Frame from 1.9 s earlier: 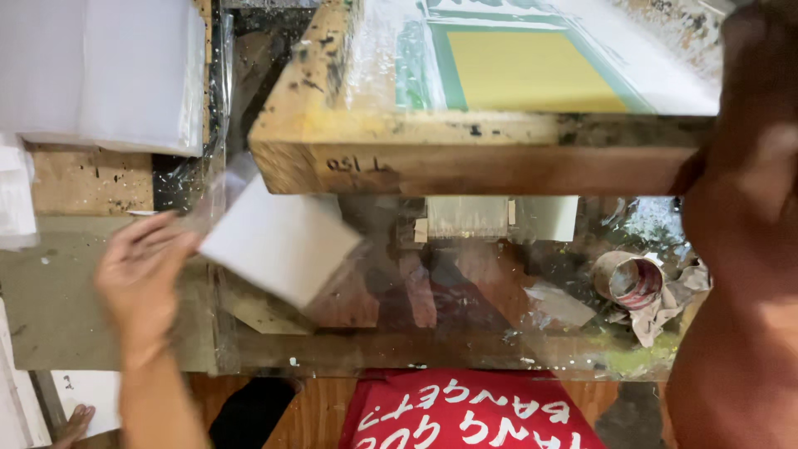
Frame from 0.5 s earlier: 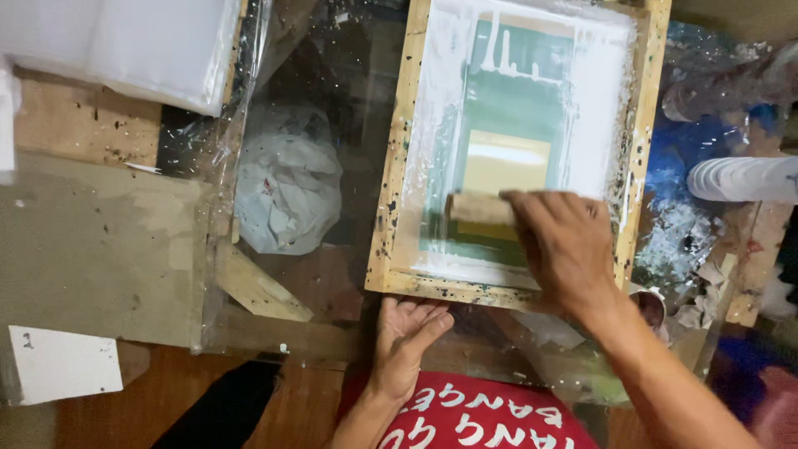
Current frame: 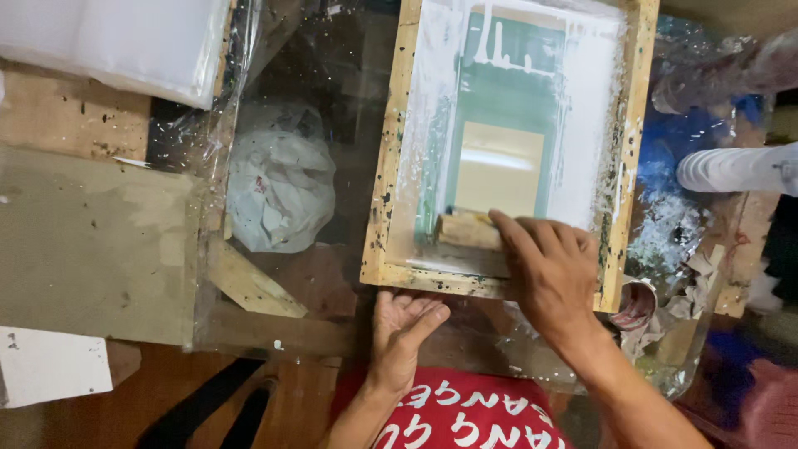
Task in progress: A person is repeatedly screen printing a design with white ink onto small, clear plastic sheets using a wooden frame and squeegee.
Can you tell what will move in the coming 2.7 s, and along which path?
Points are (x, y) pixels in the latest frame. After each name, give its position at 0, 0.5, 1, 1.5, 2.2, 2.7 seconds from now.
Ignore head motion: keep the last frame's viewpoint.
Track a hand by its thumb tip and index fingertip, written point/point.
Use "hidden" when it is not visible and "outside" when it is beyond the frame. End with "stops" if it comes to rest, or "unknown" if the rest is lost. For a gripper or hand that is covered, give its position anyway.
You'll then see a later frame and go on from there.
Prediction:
wooden squeegee: (493, 232) (502, 149) (484, 216) (497, 94) (488, 212) (488, 217)
left hand: (443, 318)/(406, 310) (428, 297)/(413, 276) (428, 290)/(416, 284) (428, 290)/(416, 277) (435, 293)/(421, 291) (440, 292)/(425, 292)
right hand: (508, 246)/(500, 216) (511, 178)/(505, 136) (505, 236)/(485, 201) (510, 126)/(506, 80) (499, 240)/(489, 199) (501, 242)/(488, 204)

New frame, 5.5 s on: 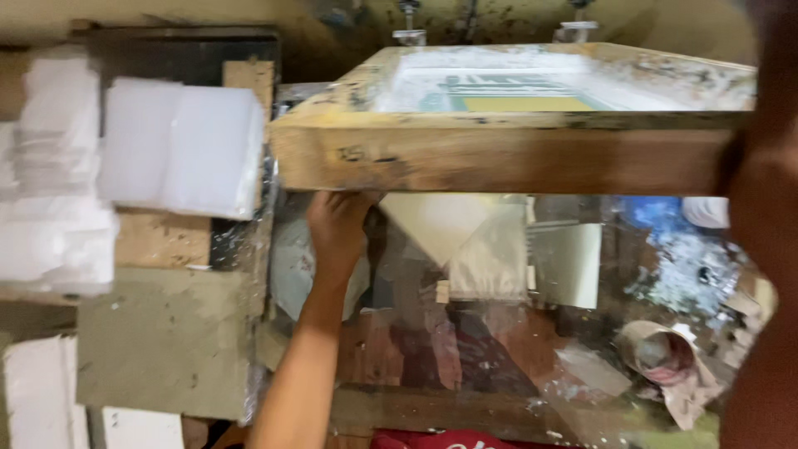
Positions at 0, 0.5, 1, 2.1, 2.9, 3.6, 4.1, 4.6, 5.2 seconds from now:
wooden screen printing frame: hidden hidden (501, 188) (493, 206) (493, 208) (473, 213) (498, 210) stops
wooden squeegee: hidden hidden (625, 256) (493, 305) (487, 176) (531, 209) (581, 247) (487, 294) (481, 177)
small clear plastic sheet: (436, 222) (198, 325) (175, 348) (175, 348) (175, 348) (175, 348) (175, 348) hidden hidden
left hand: (370, 197)/(358, 186) (167, 394)/(147, 396) (388, 379)/(354, 337) (455, 394)/(429, 374) (456, 395)/(425, 385) (427, 332)/(416, 312) (447, 390)/(424, 375) (443, 358)/(434, 357) (443, 357)/(438, 363)

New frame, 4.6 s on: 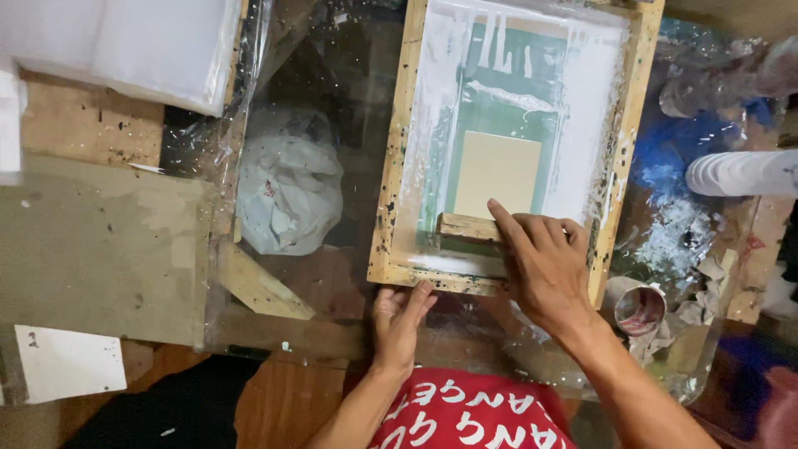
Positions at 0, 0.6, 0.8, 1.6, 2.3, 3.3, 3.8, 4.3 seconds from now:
wooden screen printing frame: (514, 140) (510, 142) (508, 141) (506, 143) (554, 116) hidden hidden (597, 77)
wooden squeegee: (493, 231) (506, 100) (507, 115) (502, 104) hidden hidden hidden outside
small clear plastic sheet: hidden hidden hidden hidden hidden hidden (416, 196) (202, 254)
left hand: (427, 295)/(416, 293) (428, 293)/(421, 299) (426, 293)/(420, 298) (431, 300)/(424, 299) (449, 299)/(459, 293) (437, 116)/(443, 108) (340, 175)/(331, 166) (144, 280)/(105, 279)
right hand: (512, 250)/(497, 211) (513, 129)/(514, 83) (513, 152)/(512, 102) (513, 138)/(509, 89) unknown

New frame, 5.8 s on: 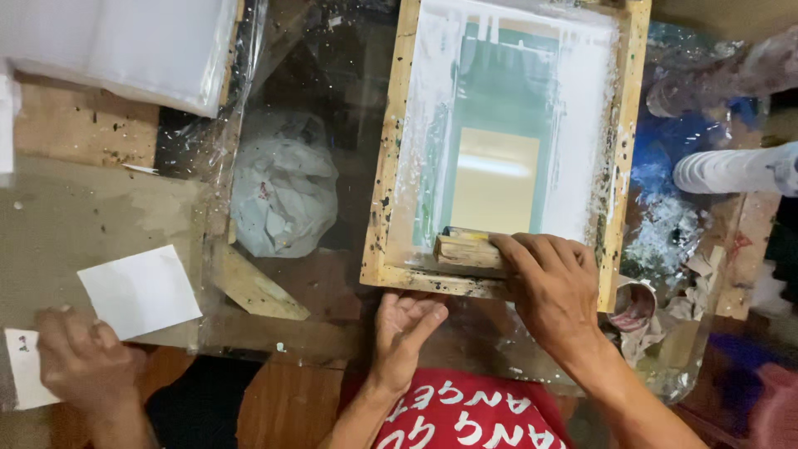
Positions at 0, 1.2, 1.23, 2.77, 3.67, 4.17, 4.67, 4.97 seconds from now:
wooden screen printing frame: (509, 143) (504, 141) (502, 140) (500, 141) hidden hidden (611, 55) (607, 54)
wooden squeegee: (490, 252) (481, 225) (480, 222) (492, 97) hidden hidden hidden hidden
small clear plastic sheet: hidden hidden hidden hidden (484, 192) (475, 211) stops
left hand: (442, 317)/(415, 309) (430, 291)/(424, 291) (430, 290)/(425, 293) (436, 297)/(425, 300) (447, 126)/(448, 130) (398, 118)/(398, 114) (397, 128)/(403, 119) (432, 141)/(423, 149)
right hand: (508, 264)/(497, 242) (502, 244)/(483, 206) (502, 239)/(483, 205) (512, 132)/(500, 80) unknown

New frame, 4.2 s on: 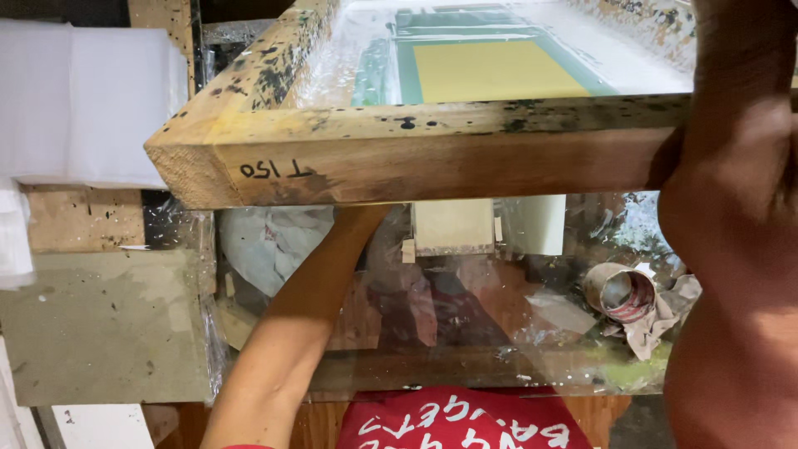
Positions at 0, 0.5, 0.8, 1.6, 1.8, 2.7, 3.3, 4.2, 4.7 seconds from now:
wooden screen printing frame: hidden (485, 78) (488, 74) (483, 113) (454, 145) (459, 151) (457, 156) (449, 159) (454, 154)
wooden squeegee: hidden hidden hidden (624, 86) (571, 217) (448, 137) (445, 209) (434, 105) (447, 234)
small clear plastic sheet: hidden hidden hidden (168, 281) (147, 319) hidden hidden hidden hidden
left hand: (367, 145)/(367, 142) (369, 155)/(374, 144) (397, 164)/(391, 173) (97, 331)/(71, 331) (171, 345)/(136, 339) (423, 344)/(397, 335) (421, 337)/(394, 332) (406, 319)/(401, 299) (409, 314)/(401, 309)

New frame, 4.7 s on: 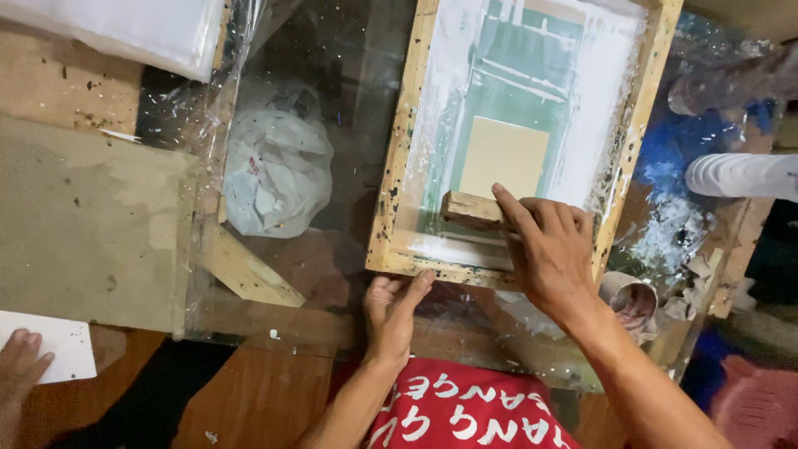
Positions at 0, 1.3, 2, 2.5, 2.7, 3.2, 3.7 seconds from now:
wooden screen printing frame: (521, 131) (519, 126) (527, 133) (640, 68) (624, 81) (597, 103) (529, 132)
wooden squeegee: (496, 212) (492, 211) (543, 101) outside outside (725, 240) (507, 242)
left hand: (429, 285)/(417, 278) (440, 275)/(427, 274) (436, 290)/(423, 295) (468, 256)/(476, 250) (460, 146)/(460, 146) (447, 309)/(441, 317) (428, 285)/(428, 290)
right hand: (511, 243)/(501, 198) (507, 241)/(498, 199) (547, 134)/(563, 83) outside unknown

